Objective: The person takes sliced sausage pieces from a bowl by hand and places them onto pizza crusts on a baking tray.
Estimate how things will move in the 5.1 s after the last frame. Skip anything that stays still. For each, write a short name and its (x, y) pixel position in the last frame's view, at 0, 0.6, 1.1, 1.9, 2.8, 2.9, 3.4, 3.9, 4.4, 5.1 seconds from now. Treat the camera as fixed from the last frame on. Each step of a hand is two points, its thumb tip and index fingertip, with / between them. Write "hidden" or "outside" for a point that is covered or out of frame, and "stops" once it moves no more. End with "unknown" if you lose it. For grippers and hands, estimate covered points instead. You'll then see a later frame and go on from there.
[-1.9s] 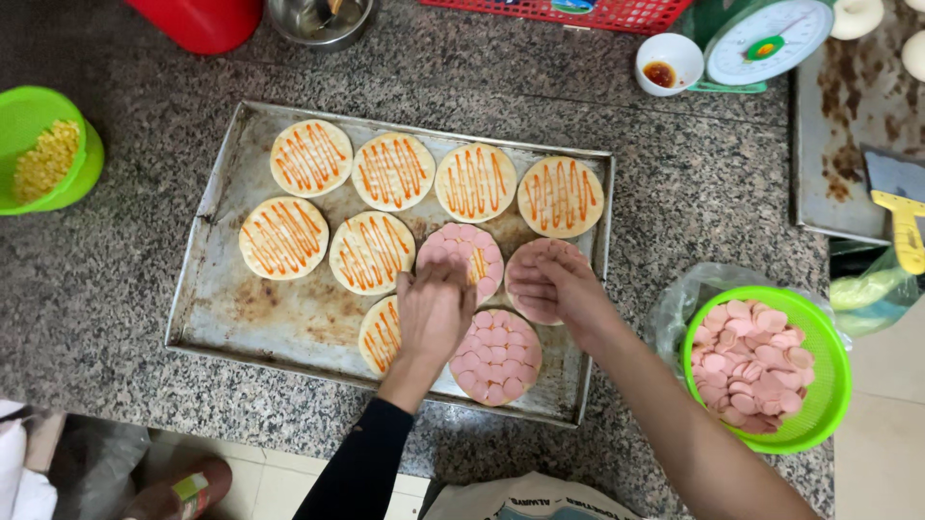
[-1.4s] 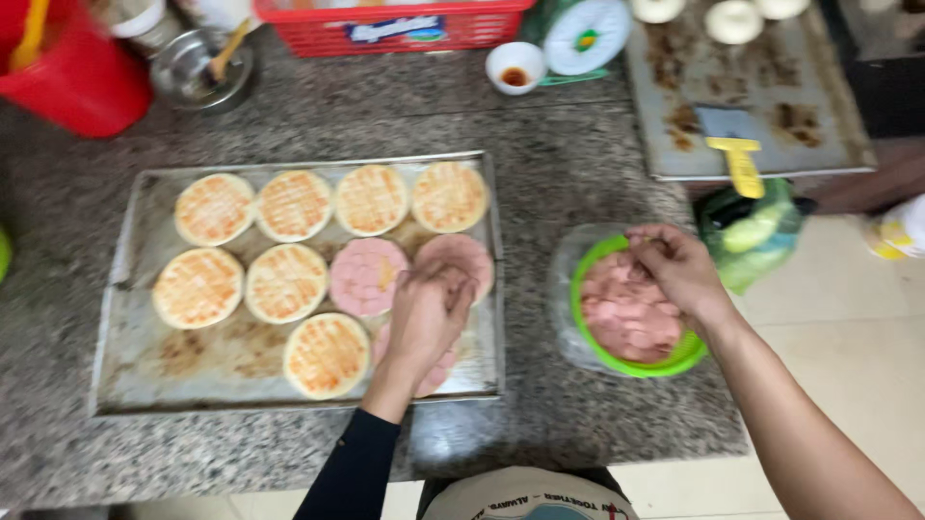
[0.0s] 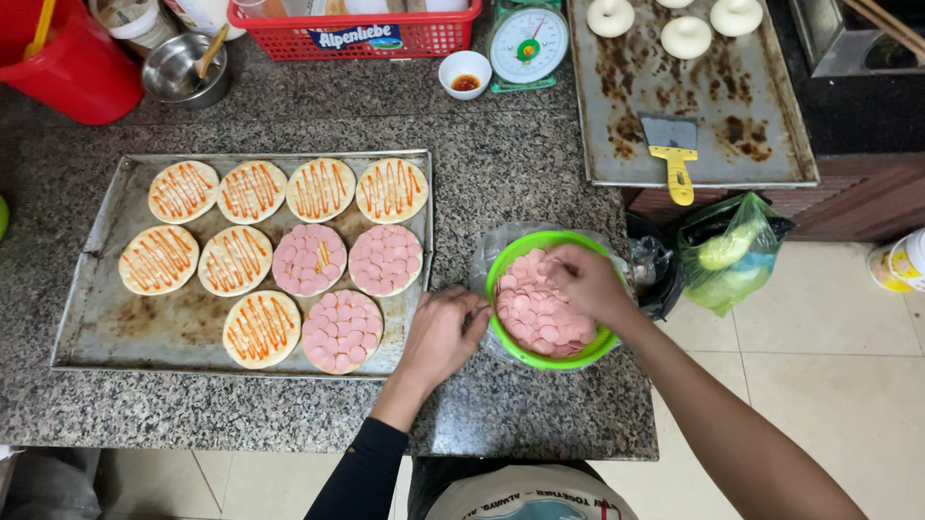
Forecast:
small stack of pink sausage slices: (555, 270) (411, 284) (325, 271) (357, 254) (343, 259) (336, 261) (351, 254) (352, 257) (335, 258) (333, 250)
left hand: (485, 314)/(480, 308) (385, 281)/(388, 274) (291, 275)/(295, 260) (298, 245)/(304, 244) (288, 240)/(293, 233) (301, 253)/(306, 234) (288, 254)/(294, 252) (302, 248)/(293, 243) (295, 248)/(299, 238) (287, 246)/(291, 250)
right hand: (545, 270)/(545, 264) (414, 266)/(405, 287) (344, 269)/(342, 281) (355, 252)/(348, 254) (348, 257)/(342, 261) (337, 262)/(330, 267) (347, 249)/(342, 248) (349, 252)/(345, 257) (335, 253)/(335, 258) (336, 237)/(332, 246)

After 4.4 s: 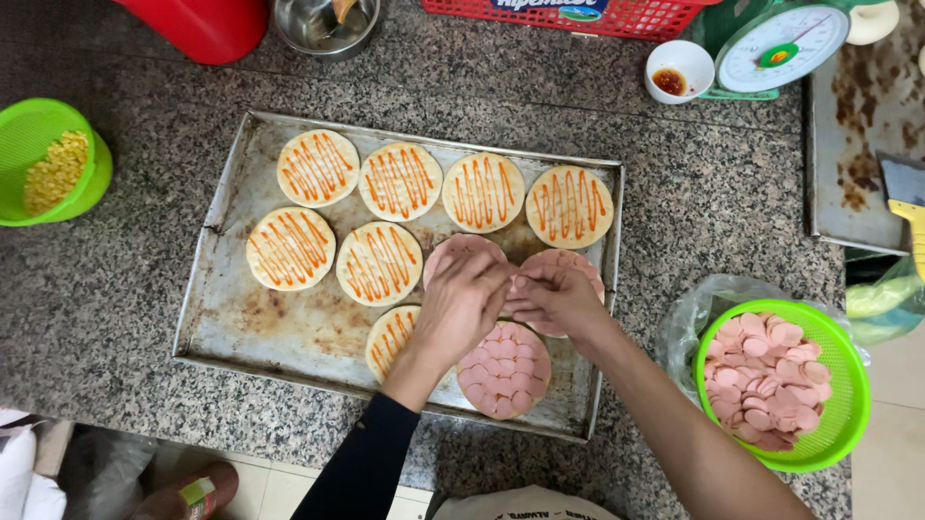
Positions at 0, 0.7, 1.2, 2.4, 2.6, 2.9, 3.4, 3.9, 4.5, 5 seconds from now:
small stack of pink sausage slices: (516, 285) (520, 277) (515, 276) (519, 289) (519, 286) (521, 282) (516, 285) (453, 328) (504, 283) (532, 269)
left hand: (503, 285)/(507, 272) (488, 279)/(485, 280) (502, 289)/(500, 286) (485, 289)/(477, 286) (470, 278)/(463, 270) (484, 300)/(489, 287) (454, 282)/(457, 275) (438, 337)/(435, 325) (412, 277)/(411, 281) (470, 243)/(472, 244)
right hand: (521, 282)/(512, 282) (528, 265)/(515, 271) (513, 276)/(514, 273) (514, 293)/(516, 287) (520, 290)/(517, 289) (525, 282)/(521, 278) (518, 288)/(514, 282) (455, 335)/(451, 335) (503, 283)/(495, 288) (532, 264)/(525, 277)

